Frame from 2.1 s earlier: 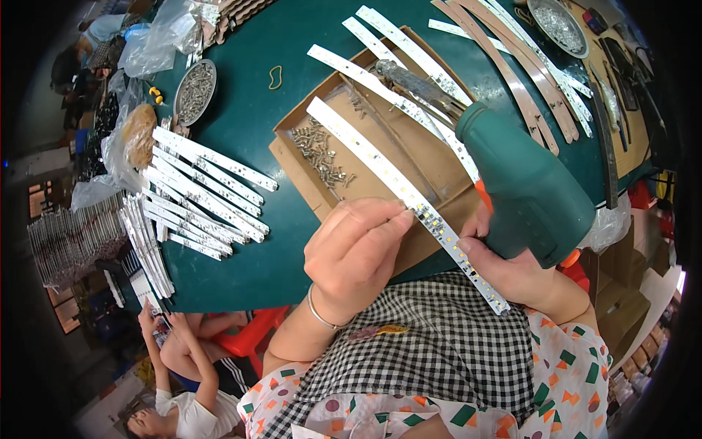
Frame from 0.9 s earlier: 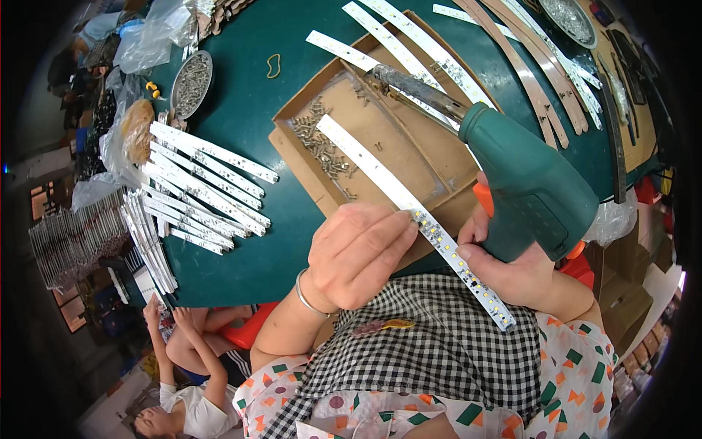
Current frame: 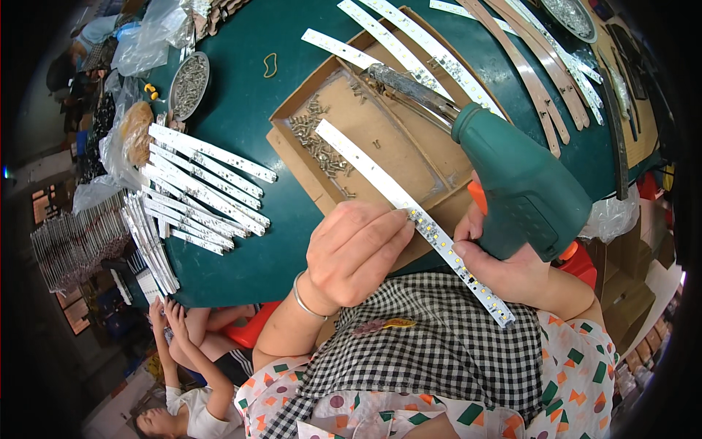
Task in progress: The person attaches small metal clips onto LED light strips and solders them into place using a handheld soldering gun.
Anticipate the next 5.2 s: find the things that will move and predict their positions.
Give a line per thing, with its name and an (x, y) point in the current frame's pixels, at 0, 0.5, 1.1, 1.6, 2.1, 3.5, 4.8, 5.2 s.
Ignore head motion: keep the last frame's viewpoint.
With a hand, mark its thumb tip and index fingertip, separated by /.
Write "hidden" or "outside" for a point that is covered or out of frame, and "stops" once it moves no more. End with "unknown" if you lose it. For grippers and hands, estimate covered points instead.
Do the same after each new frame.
green soldering gun: (508, 168) (519, 169) (558, 175) (575, 196) (567, 197) (551, 210) (577, 62) (540, 50)
white LED strip: (417, 214) (423, 216) (413, 200) (414, 194) (413, 194) (420, 195) (439, 66) (439, 66)
small metal clip: (412, 214) (414, 215) (412, 199) (417, 197) (418, 197) (418, 200) hidden hidden
left hand: (400, 243)/(402, 222) (400, 240)/(402, 221) (397, 209)/(400, 203) (408, 207)/(408, 211) (409, 207)/(407, 212) (408, 208)/(406, 213) (361, 171)/(351, 161) (373, 149)/(369, 138)
right hand: (464, 246)/(462, 176) (461, 246)/(471, 176) (535, 251)/(548, 176) (563, 265)/(568, 200) (559, 268)/(559, 216) (501, 268)/(500, 216) (532, 108)/(548, 82) (538, 90)/(553, 52)

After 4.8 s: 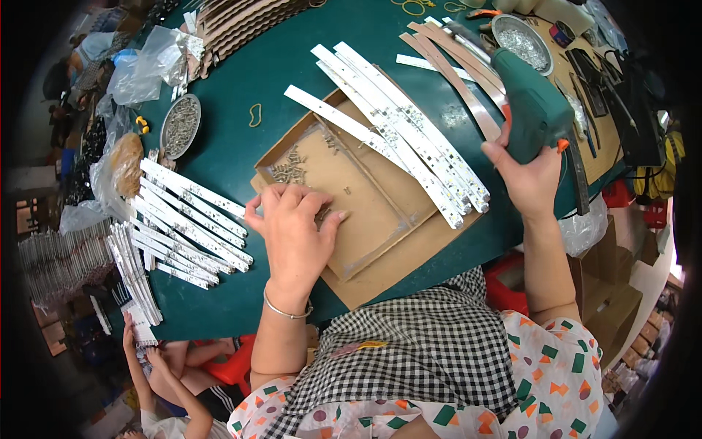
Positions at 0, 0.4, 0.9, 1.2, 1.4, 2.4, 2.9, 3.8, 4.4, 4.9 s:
green soldering gun: (526, 99) (495, 92) (589, 145) (507, 194) (481, 205) (467, 207) (458, 215) (478, 228) (457, 219) (457, 220)
white LED strip: hidden hidden (492, 128) (403, 197) (384, 215) (380, 221) (380, 225) (381, 237) stops
small metal clip: hidden (347, 189) (365, 207) (378, 221) (383, 233) (381, 234) (380, 236) (374, 241) stops
left hand: (334, 214)/(325, 205) (345, 194)/(341, 184) (346, 195)/(348, 188) (373, 229)/(365, 219) (382, 240)/(372, 230) (375, 245)/(370, 237) (372, 245)/(369, 238) (363, 246)/(364, 240) (362, 241)/(361, 236) (359, 241)/(362, 237)
right hand: (485, 147)/(499, 121) (493, 129)/(506, 91) (528, 203)/(561, 148) (463, 256)/(470, 199) (446, 265)/(442, 227) (435, 260)/(432, 243) (432, 261)/(436, 260) (423, 276)/(417, 243) (415, 272)/(421, 250) (414, 274)/(425, 265)

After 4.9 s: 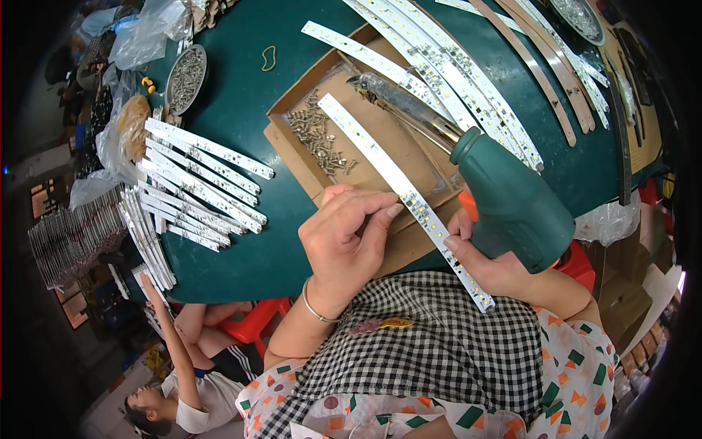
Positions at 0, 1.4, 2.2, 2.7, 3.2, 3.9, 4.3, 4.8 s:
green soldering gun: (502, 189) (496, 198) (571, 205) (570, 202) (571, 200) (589, 188) (569, 202) (610, 178)
right hand: (448, 245)/(462, 237) (445, 243)/(446, 228) (551, 276)/(559, 212) (553, 280)/(557, 222) (551, 273)/(559, 220) (565, 272)/(564, 201) (548, 275)/(551, 224) (587, 263)/(575, 190)

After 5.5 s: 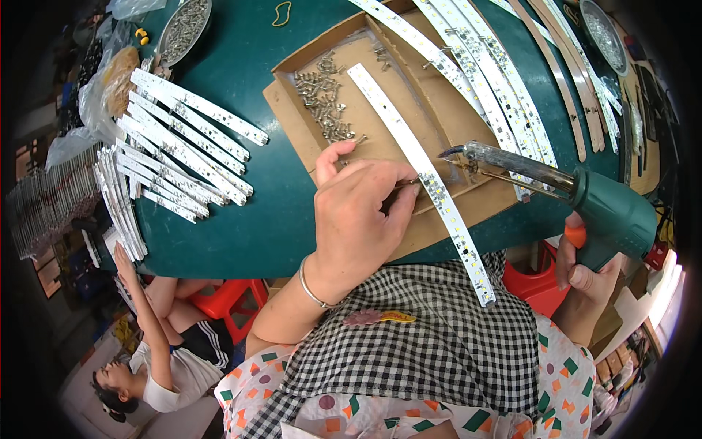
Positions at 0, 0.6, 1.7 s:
green soldering gun: (603, 206) (579, 209) (583, 206)
right hand: (575, 277)/(572, 206) (553, 278)/(559, 217) (532, 277)/(548, 201)

